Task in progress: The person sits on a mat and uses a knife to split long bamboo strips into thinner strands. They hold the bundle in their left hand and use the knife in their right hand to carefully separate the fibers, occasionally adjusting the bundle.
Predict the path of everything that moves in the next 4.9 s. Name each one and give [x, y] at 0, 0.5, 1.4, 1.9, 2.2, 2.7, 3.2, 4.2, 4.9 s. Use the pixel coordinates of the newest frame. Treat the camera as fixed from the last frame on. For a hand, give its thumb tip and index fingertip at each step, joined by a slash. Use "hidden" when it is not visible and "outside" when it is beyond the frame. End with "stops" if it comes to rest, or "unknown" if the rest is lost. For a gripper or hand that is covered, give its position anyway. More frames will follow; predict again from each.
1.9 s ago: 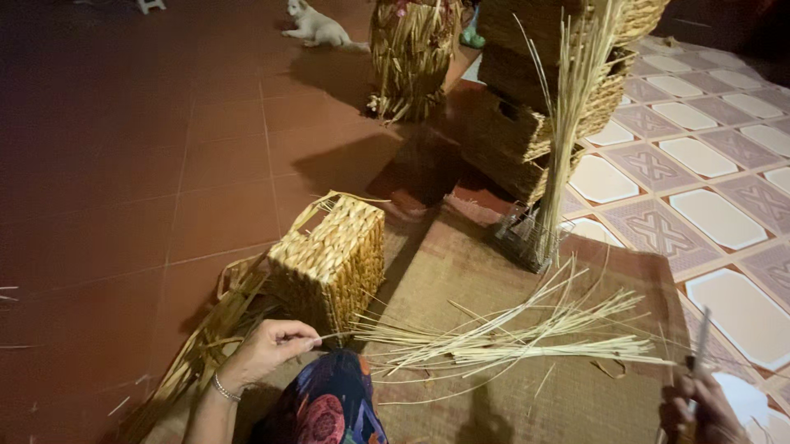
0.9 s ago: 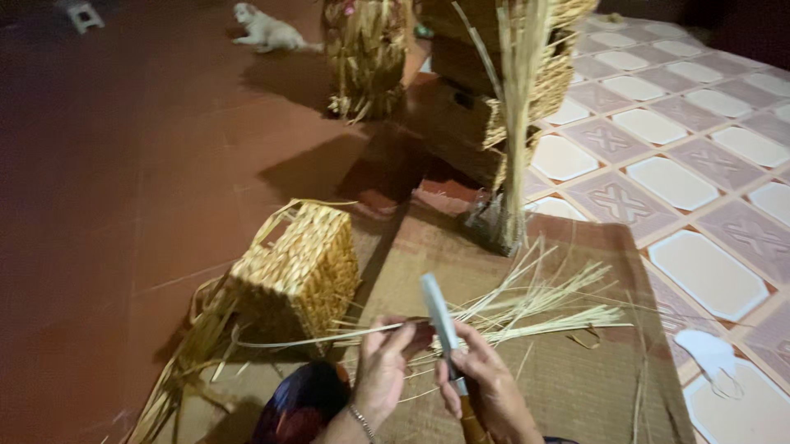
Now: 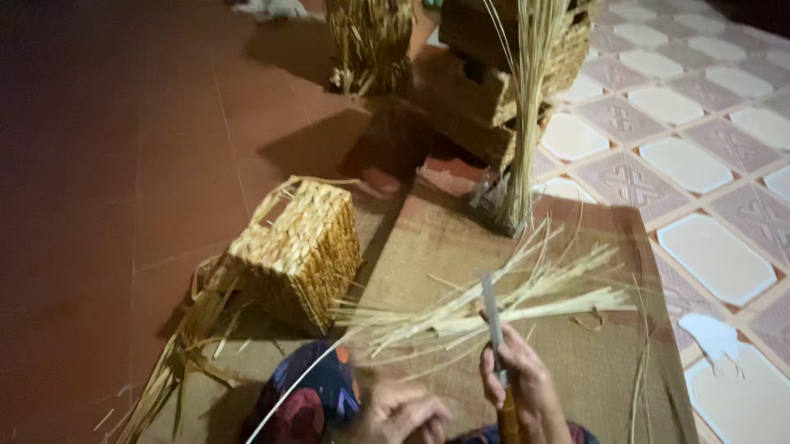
knife with wooden handle: [500, 364] [509, 375] [498, 379] [484, 376] [514, 365] [544, 361] [535, 373] [487, 335] [513, 337]
long bamboo strip: [300, 380] [339, 415] hidden hidden hidden hidden hidden hidden hidden
long bamboo strip: hidden hidden [482, 322] [499, 327] [508, 321] [520, 320] [512, 329] [698, 326] [683, 370]
left hand: [421, 388]/[435, 397] [392, 364]/[376, 368] [406, 343]/[411, 342] [419, 355]/[421, 355] [399, 360]/[400, 362] [388, 355]/[392, 355] [388, 368]/[391, 366] [657, 394]/[668, 396] [569, 315]/[576, 312]
right hand: [504, 340]/[485, 311] [514, 348]/[493, 319] [495, 352]/[483, 329] [480, 348]/[476, 339] [513, 337]/[511, 327] [538, 332]/[531, 317] [535, 345]/[529, 331] [498, 322]/[499, 310] [529, 311]/[531, 305]

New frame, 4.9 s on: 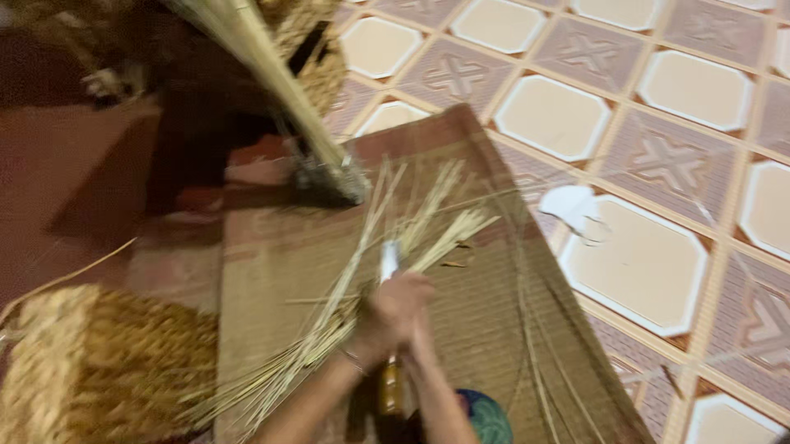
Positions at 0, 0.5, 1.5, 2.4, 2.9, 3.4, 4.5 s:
knife with wooden handle: [390, 333] [408, 321] [315, 369] [305, 399] [371, 346] stops
long bamboo strip: hidden hidden [370, 290] [339, 297] [352, 324] [367, 326] [399, 284]
left hand: [418, 303]/[425, 295] [323, 312]/[322, 318] [283, 358]/[286, 350] [280, 377]/[283, 371] [234, 399]/[236, 391] [245, 397]/[247, 392] [321, 336]/[328, 336]
right hand: [395, 298]/[401, 284] [408, 300]/[407, 285] [303, 347]/[302, 337] [292, 374]/[295, 359] [358, 318]/[360, 312] stops

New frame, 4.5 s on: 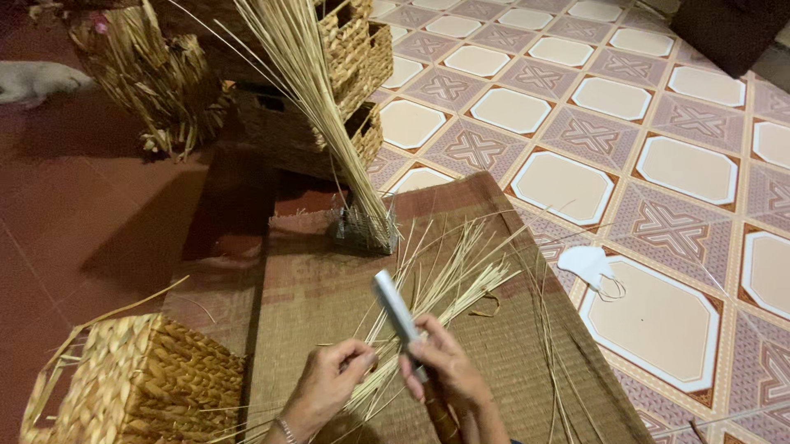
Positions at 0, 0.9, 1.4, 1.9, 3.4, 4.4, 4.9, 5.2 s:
knife with wooden handle: [418, 366] [448, 355] [463, 352] [488, 341] [397, 380] [419, 362] [467, 336] [507, 362]
long bamboo strip: [438, 308] [450, 319] [398, 342] [348, 361] [429, 315] [457, 294] [413, 320] [481, 324]
left hand: [368, 357]/[372, 359] [340, 369]/[346, 367] [271, 396]/[273, 394] [261, 403]/[266, 400] [349, 361]/[355, 368] [380, 346]/[380, 352] [313, 361]/[315, 354] [390, 372]/[389, 350]
right hand: [410, 340]/[408, 334] [444, 329]/[425, 323] [459, 327]/[440, 313] [489, 317]/[470, 302] [384, 352]/[379, 342] [413, 334]/[413, 323] [470, 308]/[466, 298] [512, 334]/[510, 322]

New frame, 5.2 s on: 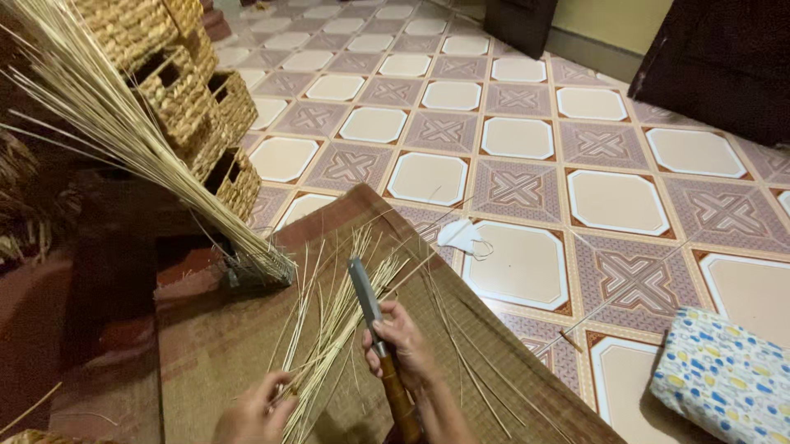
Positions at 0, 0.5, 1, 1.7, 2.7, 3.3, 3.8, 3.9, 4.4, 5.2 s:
knife with wooden handle: [379, 345] [484, 358] [507, 339] outside [343, 414] outside [343, 397] [346, 384] [395, 343] [330, 405]
long bamboo strip: [358, 321] [399, 357] [264, 371] outside outside outside [261, 426] [257, 424] [174, 418] [259, 393]
left hand: [292, 400]/[288, 379] [280, 429]/[279, 427] outside outside outside outside outside outside outside [269, 393]/[273, 387]
right hand: [374, 320]/[374, 310] [480, 328]/[474, 315] [503, 306]/[497, 295] outside [327, 390]/[322, 389] outside/[286, 443] [330, 373]/[326, 373] [334, 364]/[331, 364] [390, 320]/[379, 312] [319, 385]/[307, 363]

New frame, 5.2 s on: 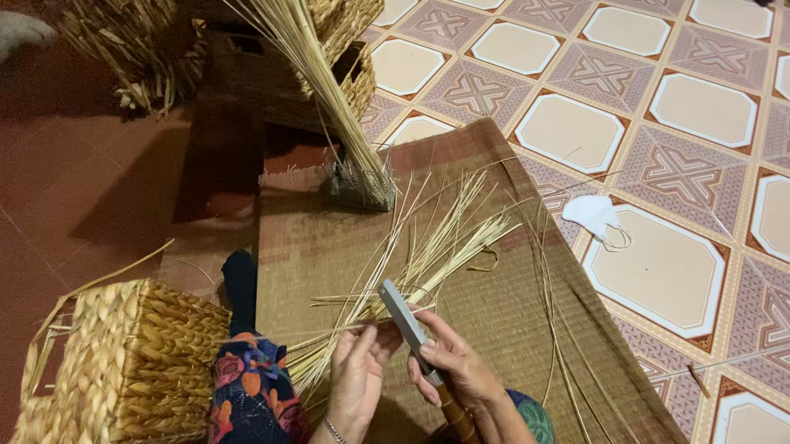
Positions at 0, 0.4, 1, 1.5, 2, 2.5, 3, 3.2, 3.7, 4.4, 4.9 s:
knife with wooden handle: [428, 368] [409, 411] outside [389, 427] [515, 350] [617, 378] outside outside outside [582, 345] [618, 357]
bundle of loose bamboo strips: [397, 296] [397, 296] [397, 296] [397, 296] [397, 296] [397, 296] [397, 296] [397, 296] [397, 296] [388, 314] [403, 290]
long bamboo strip: [358, 326] [338, 358] [304, 427] [377, 366] [425, 337] [336, 273] [620, 294] [604, 294] [550, 312] [543, 295] [583, 309]
small bunch of thin bamboo strands: [552, 314] [552, 314] [552, 314] [552, 314] [552, 314] [552, 314] [552, 314] [552, 314] [552, 314] [544, 293] [582, 307]
left hand: [366, 328]/[370, 323] [343, 401]/[336, 384] outside [313, 420]/[315, 414] [297, 397]/[298, 392] [304, 327]/[307, 316] [517, 133]/[508, 128] [559, 193]/[548, 193] [526, 269]/[524, 261] [395, 349]/[359, 317] [407, 310]/[394, 306]
right hand: [425, 346]/[410, 313] [406, 399]/[384, 355] [349, 433]/[322, 394] [380, 405]/[369, 369] [513, 323]/[503, 294] [620, 351]/[621, 331] outside/[687, 435] outside outside/[694, 443] [556, 344]/[592, 310] [607, 358]/[626, 338]

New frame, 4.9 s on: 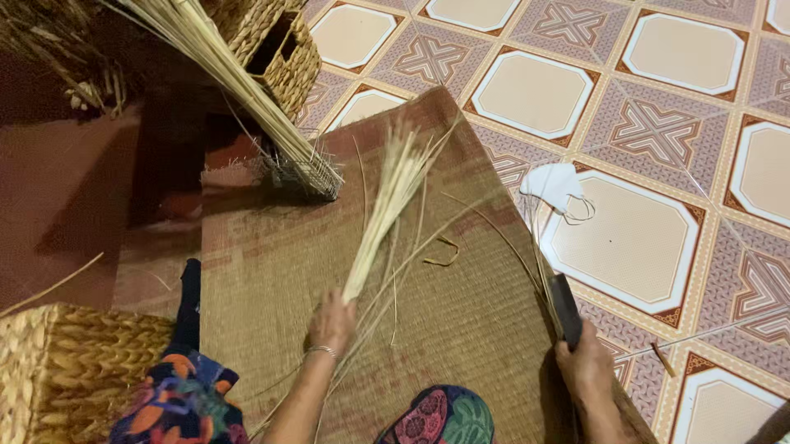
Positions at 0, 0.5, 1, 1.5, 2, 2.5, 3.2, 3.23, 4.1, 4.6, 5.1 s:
knife with wooden handle: [574, 343] [583, 361] [457, 371] outside outside outside outside outside outside outside outside
long bamboo strip: [546, 290] [552, 306] [559, 323] stops
long bamboo strip: hidden hidden [343, 294] [330, 349] [286, 431] [265, 406] [276, 409] [282, 415] [301, 420] [301, 405] [295, 416]
small bunch of thin bamboo strands: [543, 290] [547, 306] [557, 331] stops
left hand: [353, 307]/[341, 303] [366, 327]/[357, 321] [324, 321]/[332, 314] [244, 413]/[271, 392] outside outside outside outside outside outside outside
right hand: [563, 344]/[584, 322] [554, 348]/[592, 326] [453, 342]/[445, 314] [275, 437]/[271, 379] outside/[336, 382] outside outside outside outside outside outside

